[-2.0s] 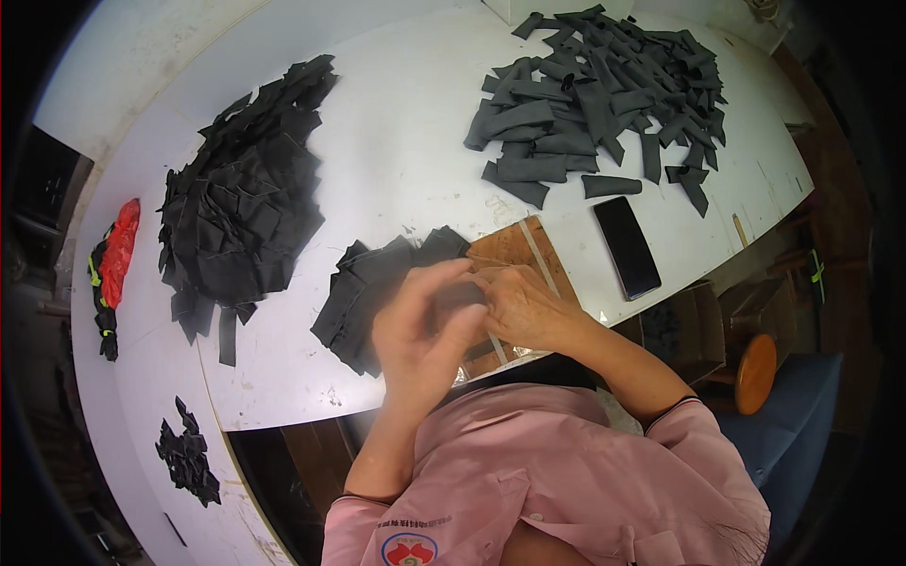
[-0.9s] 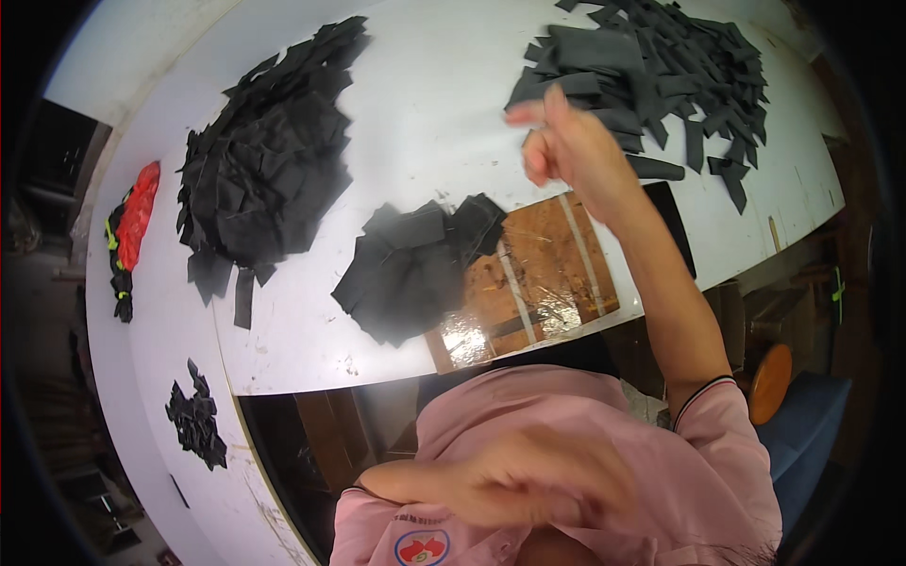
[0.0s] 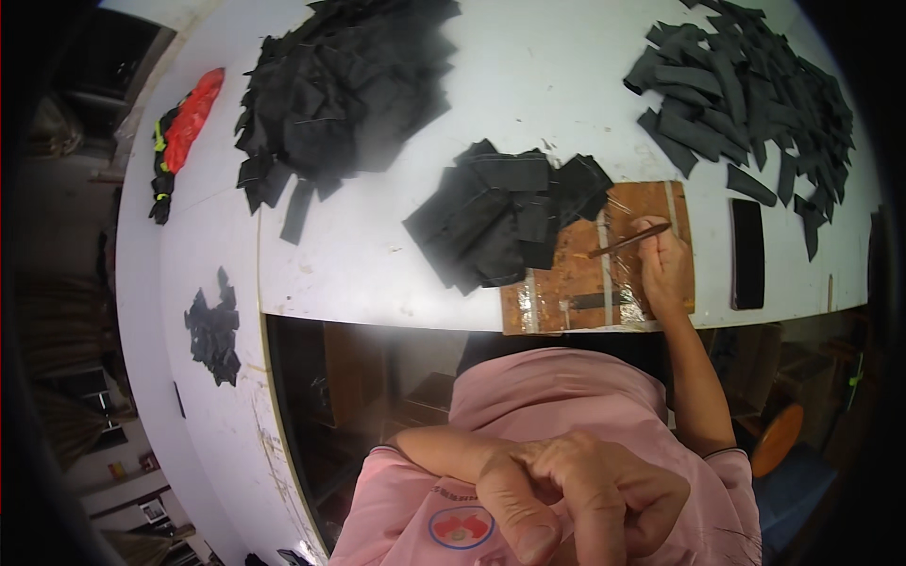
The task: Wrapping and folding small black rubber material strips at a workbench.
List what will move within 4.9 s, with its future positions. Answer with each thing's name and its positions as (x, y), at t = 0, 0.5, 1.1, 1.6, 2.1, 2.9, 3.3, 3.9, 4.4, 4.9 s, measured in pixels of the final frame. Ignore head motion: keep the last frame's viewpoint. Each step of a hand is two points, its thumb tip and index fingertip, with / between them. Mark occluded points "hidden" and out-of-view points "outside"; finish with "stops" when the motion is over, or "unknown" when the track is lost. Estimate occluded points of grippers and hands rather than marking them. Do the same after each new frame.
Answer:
black rubber strip: hidden hidden (456, 236) (567, 279) (557, 267) (595, 342) (614, 319) (609, 217) (593, 211) (590, 224)
left hand: outside (466, 490)/(501, 492) (432, 267)/(444, 240) (544, 310)/(544, 301) (552, 293)/(545, 282) (578, 335)/(593, 303) (602, 305)/(601, 284) (557, 189)/(594, 170) (553, 199)/(589, 178) (561, 219)/(589, 178)
right hand: (643, 226)/(640, 227) (652, 221)/(645, 223) (647, 219)/(644, 223) (607, 309)/(615, 300) (583, 298)/(584, 282) (600, 301)/(598, 313) (622, 305)/(636, 298) (634, 191)/(626, 224) (621, 183)/(618, 219) (608, 193)/(610, 226)

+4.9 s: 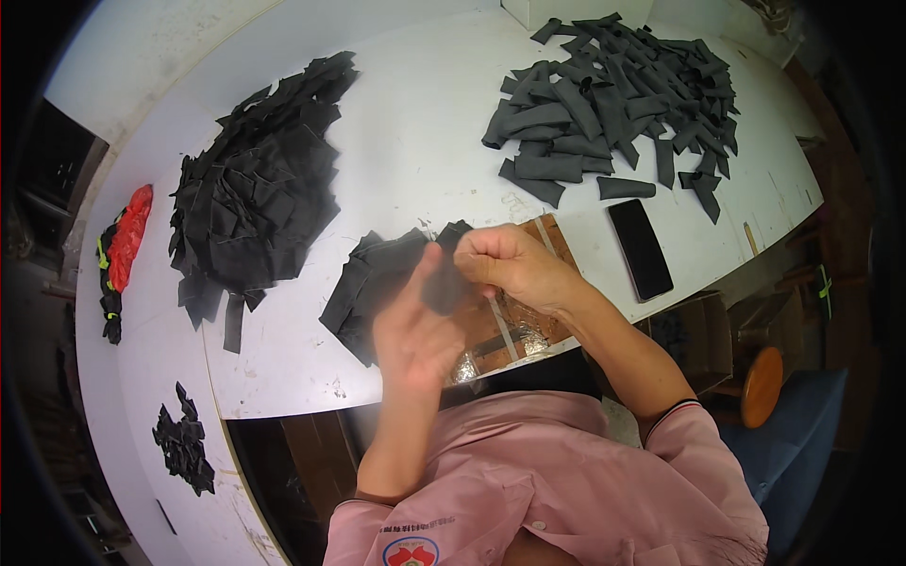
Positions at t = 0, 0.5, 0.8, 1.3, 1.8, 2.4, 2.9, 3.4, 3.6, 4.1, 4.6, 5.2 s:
black rubber strip: (444, 284) (471, 284) (435, 286) (457, 281) (477, 281) (448, 285) (444, 289) hidden hidden hidden hidden hidden
black rubber strip: hidden hidden hidden hidden hidden hidden hidden (341, 295) (350, 291) (318, 278) (465, 339) (468, 341)
left hand: (417, 288)/(435, 248) (458, 289)/(446, 259) (436, 306)/(428, 307) (493, 281)/(484, 271) (501, 292)/(491, 274) (396, 282)/(410, 271) (393, 280)/(405, 275) (306, 286)/(298, 276) (332, 299)/(324, 295) (303, 299)/(303, 302) (415, 363)/(427, 340) (435, 370)/(433, 365)
right hand: (452, 255)/(466, 280) (473, 259)/(477, 271) (475, 303)/(490, 281) (471, 300)/(484, 290) (483, 305)/(491, 300) (467, 309)/(495, 297) (463, 309)/(490, 296) (544, 136)/(519, 165) (532, 250)/(518, 276) (449, 350)/(447, 352) (464, 341)/(449, 317) (456, 358)/(451, 346)

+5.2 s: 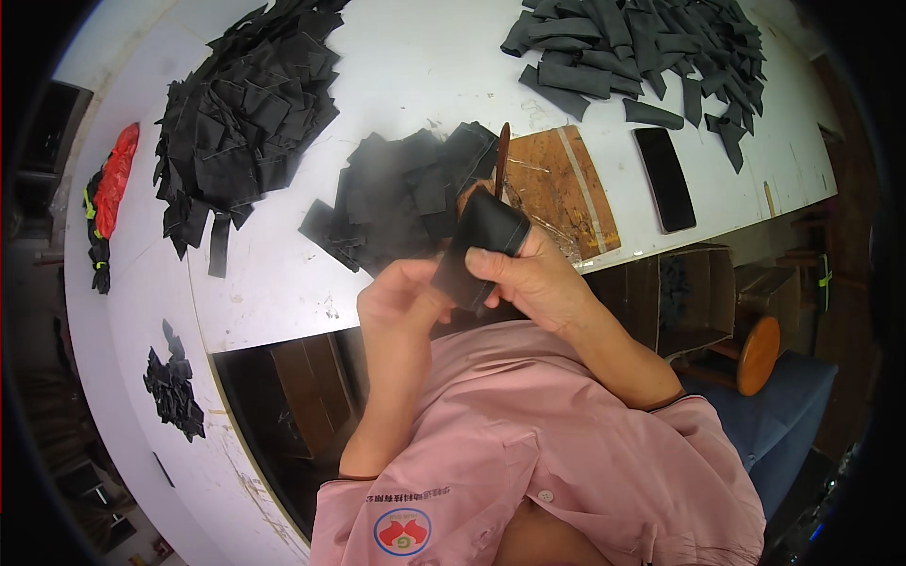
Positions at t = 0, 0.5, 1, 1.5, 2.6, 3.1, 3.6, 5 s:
black rubber strip: (480, 250) (453, 269) (459, 264) (461, 243) (496, 261) (479, 166) (486, 187) (486, 179)
left hand: (443, 279)/(441, 275) (456, 272)/(451, 271) (443, 264)/(433, 241) (444, 259)/(421, 228) (474, 266)/(471, 229) (439, 159)/(459, 125) (451, 180)/(456, 142) (472, 174)/(465, 146)
right hand: (469, 267)/(462, 253) (472, 280)/(476, 265) (482, 269)/(477, 267) (476, 250)/(478, 259) (502, 230)/(499, 238) (503, 132)/(505, 160) (483, 151)/(493, 179) (483, 152)/(490, 174)

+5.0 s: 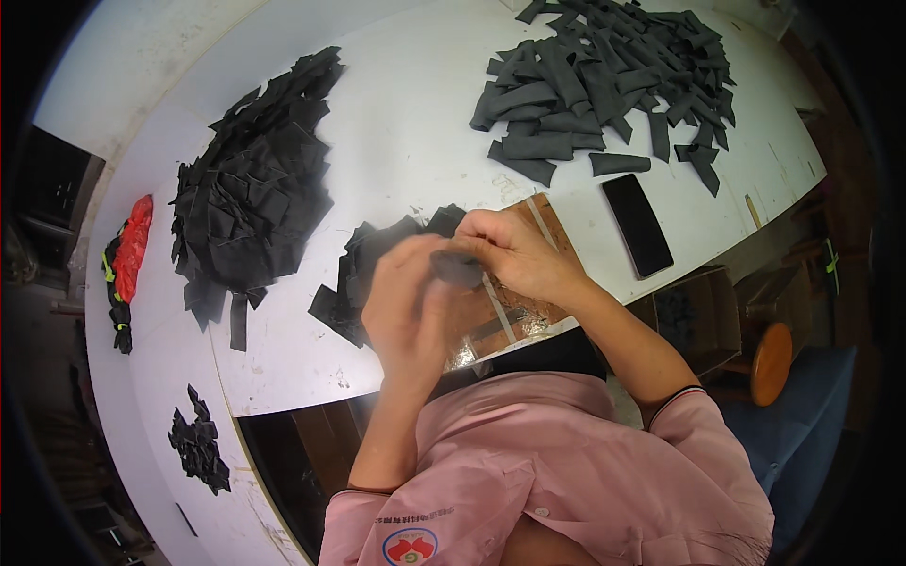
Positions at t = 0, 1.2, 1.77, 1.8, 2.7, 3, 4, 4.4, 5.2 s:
black rubber strip: (457, 266) (459, 260) (465, 265) (460, 267) (428, 273) (434, 275) hidden hidden hidden
black rubber strip: (331, 310) (331, 310) (331, 310) (331, 310) (331, 310) (331, 310) (318, 306) (421, 315) (487, 333)
left hand: (437, 271)/(429, 248) (475, 269)/(464, 246) (429, 262)/(431, 245) (420, 263)/(424, 246) (374, 259)/(370, 224) (409, 261)/(417, 254) (290, 304)/(287, 308) (368, 344)/(368, 335) (451, 353)/(462, 355)
right hand: (451, 244)/(461, 261) (460, 285)/(466, 267) (457, 289)/(476, 272) (455, 289)/(477, 272) (446, 293)/(480, 278) (447, 299)/(480, 281) (504, 273)/(502, 290) (418, 369)/(411, 356) (473, 329)/(482, 321)

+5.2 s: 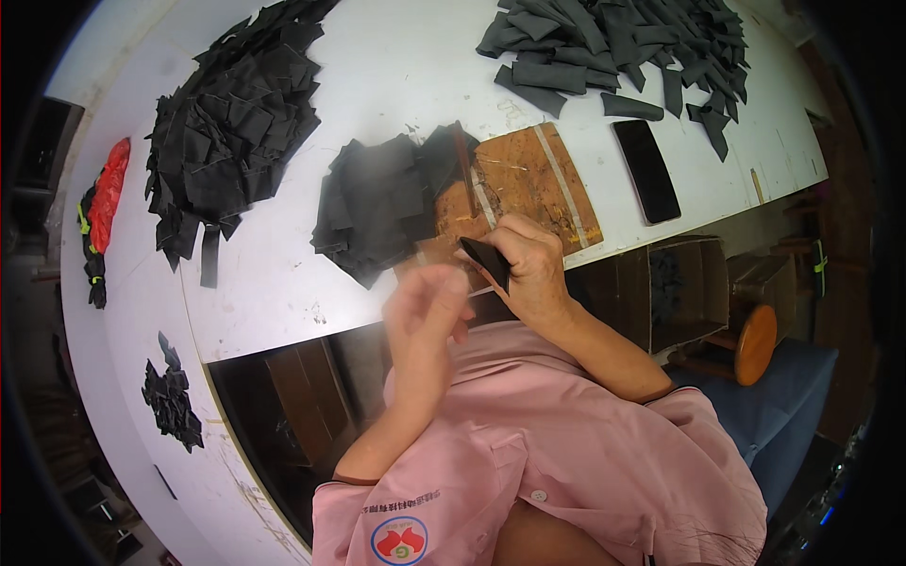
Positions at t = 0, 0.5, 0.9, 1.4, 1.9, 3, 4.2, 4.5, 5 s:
black rubber strip: (486, 262) (474, 260) (469, 278) (461, 263) (462, 264) (440, 155) (464, 156) (459, 162) (436, 178)
left hand: (448, 274)/(460, 280) (447, 261)/(450, 264) (452, 273)/(450, 272) (458, 275)/(442, 251) (444, 269)/(439, 237) (394, 156)/(430, 124) (493, 171)/(483, 159) (424, 151)/(430, 129) (380, 158)/(398, 155)
right hand: (472, 253)/(482, 245) (493, 248)/(499, 250) (474, 282)/(474, 258) (479, 259)/(477, 249) (471, 254)/(475, 264) (460, 141)/(470, 170) (464, 204)/(487, 202) (463, 197)/(496, 192) (449, 206)/(477, 203)

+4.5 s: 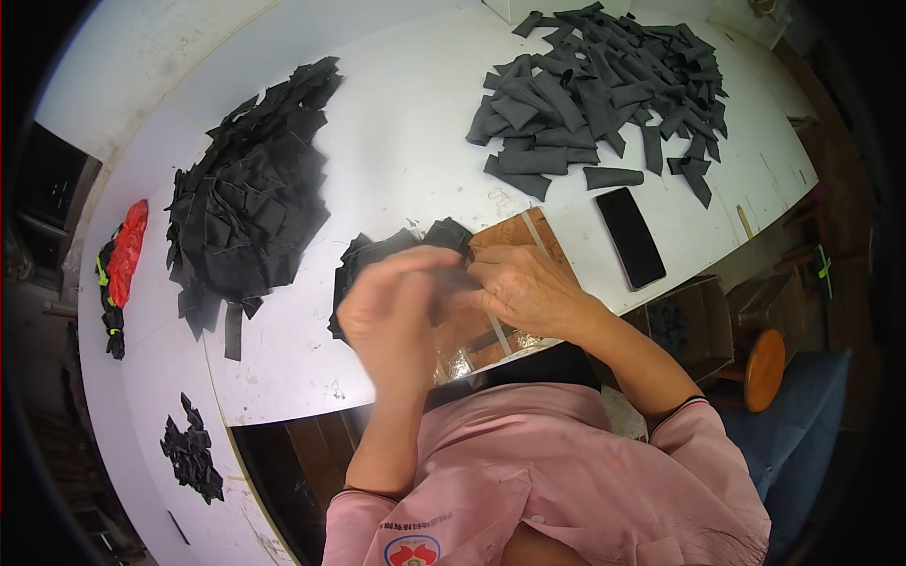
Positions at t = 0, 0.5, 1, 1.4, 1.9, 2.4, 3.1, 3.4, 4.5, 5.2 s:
black rubber strip: (452, 282) (434, 294) hidden hidden hidden hidden hidden hidden hidden hidden
black rubber strip: hidden hidden (359, 304) (399, 322) (439, 343) (486, 337) (472, 336) (469, 338) (458, 353) (469, 354)
left hand: (422, 279)/(425, 260) (386, 282)/(401, 279) (332, 284)/(314, 283) (382, 305)/(368, 313) (440, 352)/(421, 311) (435, 337)/(429, 328) (453, 349)/(458, 353) (448, 348)/(451, 350) (440, 346)/(442, 338) (457, 350)/(457, 346)
right hand: (459, 299)/(489, 290) (447, 309)/(473, 300) (525, 210)/(508, 245) (490, 312)/(489, 341) (450, 350)/(455, 334) (470, 344)/(476, 334) (483, 350)/(500, 345) (491, 348)/(501, 347) (459, 381)/(466, 338) (468, 355)/(465, 341)

